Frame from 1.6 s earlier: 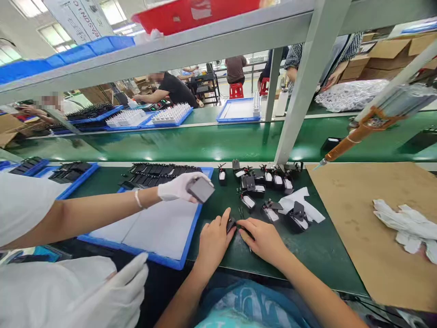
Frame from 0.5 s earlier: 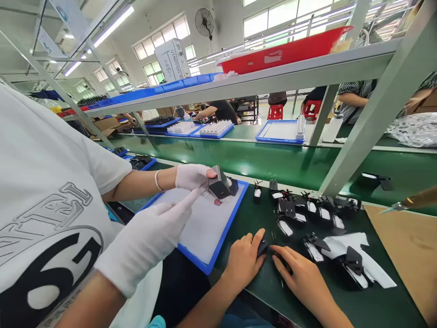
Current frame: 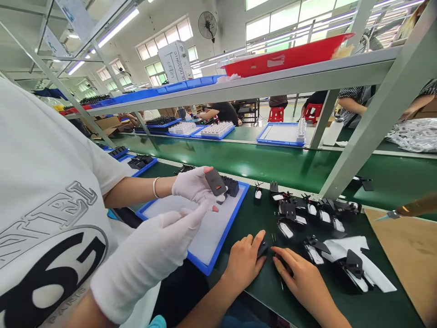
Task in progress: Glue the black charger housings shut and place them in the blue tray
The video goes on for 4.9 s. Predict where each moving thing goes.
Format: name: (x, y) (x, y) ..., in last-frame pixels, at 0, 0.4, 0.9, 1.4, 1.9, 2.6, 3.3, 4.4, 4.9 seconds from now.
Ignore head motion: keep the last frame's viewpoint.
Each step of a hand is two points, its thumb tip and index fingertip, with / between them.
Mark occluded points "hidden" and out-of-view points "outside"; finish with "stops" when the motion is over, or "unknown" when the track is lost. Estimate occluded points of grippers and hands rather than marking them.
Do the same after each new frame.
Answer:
black charger housing: (263, 248) (260, 245) (255, 241) (248, 235) (250, 237) (238, 236) (236, 240) (239, 236) (243, 240)
left hand: (261, 257)/(264, 233) (264, 255)/(260, 227) (261, 241)/(250, 217) (249, 230)/(245, 215) (239, 223)/(245, 215) (246, 234)/(251, 220) (247, 241)/(250, 224) (231, 220)/(248, 223) (235, 224)/(247, 227)

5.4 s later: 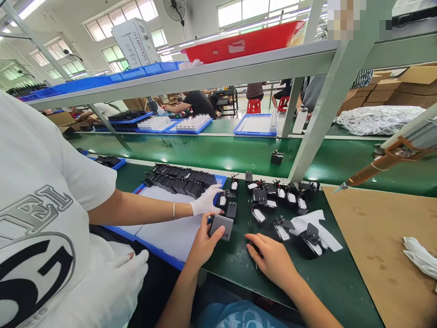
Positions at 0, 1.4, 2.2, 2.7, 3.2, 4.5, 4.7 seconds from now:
black charger housing: (277, 158) (277, 158) (247, 155) (264, 152) (264, 249) (238, 248) (238, 248)
gold glue dispenser gun: (381, 163) (381, 163) (381, 163) (388, 157) (392, 167) (399, 241) (390, 238)
left hand: (223, 226)/(218, 215) (208, 190)/(202, 180) (246, 155)/(235, 146) (250, 167)/(251, 146) (245, 250)/(260, 229) (228, 253)/(235, 244) (239, 261)/(235, 242)
right hand: (251, 245)/(246, 238) (249, 252)/(243, 245) (390, 230)/(386, 218) (360, 167)/(376, 157) (362, 175)/(378, 170) (353, 248)/(345, 228) (344, 246)/(337, 223)

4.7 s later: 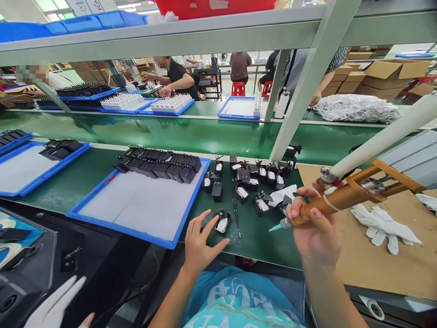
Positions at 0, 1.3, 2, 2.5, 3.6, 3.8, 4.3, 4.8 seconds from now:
black charger housing: (222, 223) (222, 225) (229, 222) (229, 224) (235, 221) (235, 220) (224, 217) (217, 220)
gold glue dispenser gun: (345, 196) (314, 182) (306, 179) (307, 178) (295, 175) (294, 174) (292, 175) (308, 181)
left hand: (223, 234)/(220, 217) (227, 229)/(224, 222) (233, 224)/(230, 217) (232, 227)/(230, 218) (241, 222)/(238, 210) (241, 222)/(237, 209) (228, 220)/(225, 207) (212, 207)/(221, 201)
right hand: (311, 206)/(307, 189) (287, 194)/(290, 176) (286, 195)/(274, 179) (285, 194)/(275, 184) (278, 194)/(266, 176) (277, 194)/(265, 185) (291, 196)/(268, 175) (311, 203)/(285, 179)

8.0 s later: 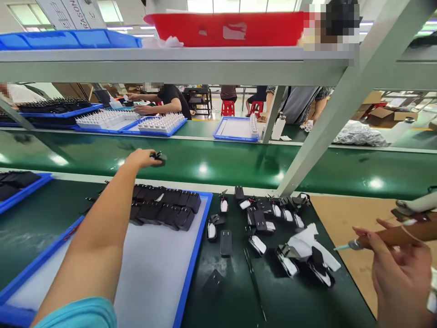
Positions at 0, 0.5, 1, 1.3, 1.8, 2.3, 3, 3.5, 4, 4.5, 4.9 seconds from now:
gold glue dispenser gun: (406, 234) outside (428, 237) outside outside outside outside outside outside outside outside
right hand: (367, 239)/(413, 242) (383, 261)/(412, 256) (374, 250)/(401, 246) (424, 285)/(430, 265) outside/(365, 319) outside outside/(370, 327) unknown

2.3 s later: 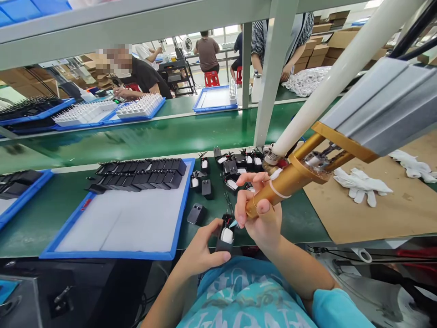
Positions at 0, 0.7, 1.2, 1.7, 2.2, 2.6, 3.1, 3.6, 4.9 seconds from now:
black charger housing: (226, 237) (227, 228) (225, 220) (228, 223) (222, 227) (221, 228) (217, 223) (218, 213) hidden
gold glue dispenser gun: (292, 178) (286, 173) (284, 181) (290, 176) (338, 173) (343, 166) (346, 167) (352, 166) (347, 160)
left hand: (232, 252)/(229, 234) (229, 241)/(225, 221) (225, 229)/(225, 210) (229, 235)/(225, 213) (221, 234)/(214, 214) (220, 216)/(226, 208) (226, 225)/(216, 198) (218, 214)/(221, 198) (220, 215)/(226, 208)
right hand: (263, 201)/(256, 184) (264, 200)/(253, 179) (258, 206)/(249, 191) (289, 205)/(261, 177) (351, 191)/(318, 167) (348, 186)/(318, 167) (353, 188)/(322, 169) (359, 189)/(329, 168) (352, 183)/(333, 161)

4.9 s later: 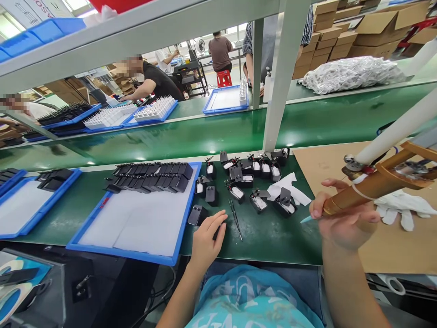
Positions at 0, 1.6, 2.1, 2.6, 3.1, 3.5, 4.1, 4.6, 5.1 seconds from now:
black charger housing: (197, 216) (197, 216) (197, 216) (197, 216) (198, 219) (206, 229) (207, 230) (207, 230) (211, 232)
black charger housing: hidden (144, 217) (110, 189) (108, 192) (105, 195) stops
gold glue dispenser gun: (372, 185) hidden hidden (327, 168) (309, 142) stops
left hand: (223, 225)/(229, 217) (141, 211)/(141, 203) (114, 191)/(110, 182) (123, 193)/(119, 181) (201, 227)/(200, 204) (206, 239)/(207, 215) (202, 223)/(209, 216) (201, 228)/(208, 222) (204, 227)/(210, 222)

